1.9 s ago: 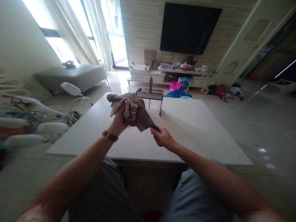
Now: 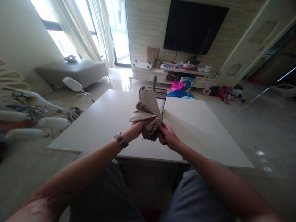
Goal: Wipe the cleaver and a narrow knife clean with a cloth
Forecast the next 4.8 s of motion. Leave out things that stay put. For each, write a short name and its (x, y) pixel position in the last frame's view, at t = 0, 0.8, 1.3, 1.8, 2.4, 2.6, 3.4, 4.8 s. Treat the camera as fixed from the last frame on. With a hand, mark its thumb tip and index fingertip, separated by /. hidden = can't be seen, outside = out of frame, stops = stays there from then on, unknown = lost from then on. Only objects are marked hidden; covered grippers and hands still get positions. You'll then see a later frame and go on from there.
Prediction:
steel cleaver with black handle: (154, 110) (154, 110) (156, 108) (152, 110) (150, 112) (151, 114) (147, 121) (146, 123)
brown patterned cloth: (147, 121) (148, 123) (139, 116) (145, 121) (142, 116) (139, 114) (126, 109) (129, 111)
left hand: (151, 120)/(151, 116) (154, 123)/(155, 118) (147, 115)/(145, 111) (149, 118)/(150, 115) (143, 112)/(144, 109) (142, 110)/(143, 107) (133, 110)/(133, 104) (135, 109)/(132, 104)
right hand: (157, 124)/(160, 128) (160, 123)/(161, 130) (165, 118)/(164, 125) (159, 122)/(158, 129) (157, 125)/(157, 130) (157, 125)/(157, 130) (159, 127)/(160, 134) (158, 128)/(160, 135)

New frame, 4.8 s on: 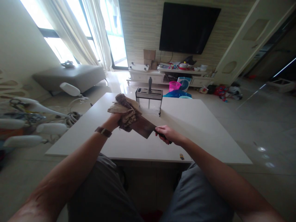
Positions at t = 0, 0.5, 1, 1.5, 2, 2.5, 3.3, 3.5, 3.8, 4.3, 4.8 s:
steel cleaver with black handle: (142, 125) (142, 126) (142, 124) (142, 127) (141, 125) (142, 122) (142, 118) (143, 115) (145, 116) (143, 118) (147, 112)
brown patterned cloth: (124, 113) (125, 116) (125, 117) (126, 118) (123, 114) (123, 111) (120, 108) (123, 109) (132, 115) (124, 109) (140, 119)

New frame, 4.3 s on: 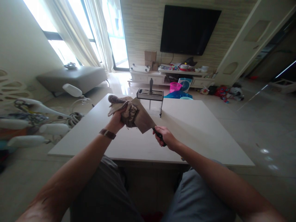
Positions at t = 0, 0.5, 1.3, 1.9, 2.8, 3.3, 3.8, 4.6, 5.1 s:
steel cleaver with black handle: (144, 118) (147, 113) (147, 112) (150, 111) (149, 113) (150, 110) (148, 113) (147, 115) (144, 116)
brown patterned cloth: (125, 110) (140, 119) (137, 118) (141, 123) (144, 125) (141, 124) (142, 122) (140, 118) (133, 116)
left hand: (129, 106)/(129, 104) (143, 115)/(145, 113) (141, 115)/(143, 112) (147, 124)/(148, 120) (150, 124)/(151, 121) (148, 125)/(147, 120) (146, 120)/(147, 118) (142, 114)/(143, 112) (138, 111)/(138, 109)
right hand: (154, 126)/(154, 133) (156, 124)/(155, 131) (156, 123)/(155, 130) (158, 121)/(158, 128) (156, 123)/(158, 130) (160, 120)/(159, 127) (156, 123)/(156, 129) (155, 125)/(155, 131) (153, 126)/(153, 131)

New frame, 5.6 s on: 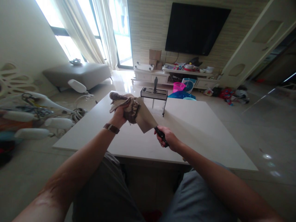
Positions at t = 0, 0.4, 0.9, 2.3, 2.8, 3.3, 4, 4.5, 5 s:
steel cleaver with black handle: (146, 118) (146, 119) (146, 119) (154, 111) (151, 111) (146, 119) (153, 109) (157, 103) (155, 107)
brown patterned cloth: (126, 107) (125, 108) (125, 108) (140, 115) (144, 119) (128, 109) (145, 121) (139, 114) (142, 115)
left hand: (131, 104)/(132, 100) (130, 102)/(131, 98) (130, 102)/(133, 98) (143, 110)/(144, 108) (149, 116)/(150, 114) (134, 105)/(135, 102) (153, 120)/(152, 118) (139, 109)/(141, 105) (139, 109)/(142, 108)
right hand: (157, 126)/(156, 133) (157, 127)/(156, 133) (159, 126)/(156, 133) (164, 122)/(159, 127) (159, 122)/(156, 130) (156, 126)/(155, 133) (163, 122)/(161, 129) (165, 118)/(164, 123) (159, 125)/(163, 125)

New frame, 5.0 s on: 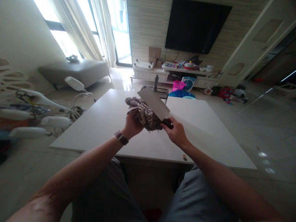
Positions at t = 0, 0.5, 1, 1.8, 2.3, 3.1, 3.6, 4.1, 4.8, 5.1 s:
steel cleaver with black handle: (156, 106) (153, 109) (152, 111) (152, 117) (152, 114) (152, 111) (150, 116) (152, 112) (154, 108) (154, 107)
brown patterned cloth: (143, 114) (143, 115) (141, 114) (135, 109) (134, 109) (143, 114) (130, 107) (142, 115) (148, 122) (147, 120)
left hand: (140, 108)/(143, 107) (147, 110)/(147, 107) (143, 108)/(144, 104) (138, 103)/(140, 100) (138, 104)/(138, 99) (146, 110)/(147, 108) (134, 102)/(133, 98) (145, 110)/(147, 109) (154, 119)/(153, 116) (153, 119)/(149, 109)
right hand: (161, 124)/(164, 124) (157, 133)/(156, 130) (160, 130)/(161, 128) (158, 136)/(158, 134) (156, 135)/(156, 132) (155, 134)/(154, 130) (155, 136)/(156, 134) (155, 134)/(155, 131) (157, 132)/(156, 130) (157, 132)/(156, 129)

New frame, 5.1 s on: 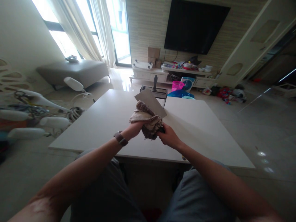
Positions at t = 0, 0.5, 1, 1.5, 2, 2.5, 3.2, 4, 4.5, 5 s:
steel cleaver with black handle: (153, 107) (152, 109) (150, 106) (150, 109) (150, 108) (149, 110) (147, 106) (148, 111) (147, 109) (148, 107)
brown patterned cloth: (147, 120) (147, 121) (144, 116) (147, 121) (147, 120) (135, 113) (145, 118) (138, 115) (145, 119) (147, 120)
left hand: (152, 119)/(148, 109) (153, 117)/(152, 115) (151, 114)/(150, 111) (154, 119)/(152, 115) (155, 119)/(152, 114) (144, 109)/(142, 107) (152, 116)/(150, 112) (147, 111)/(146, 109) (151, 115)/(150, 113) (155, 119)/(153, 116)

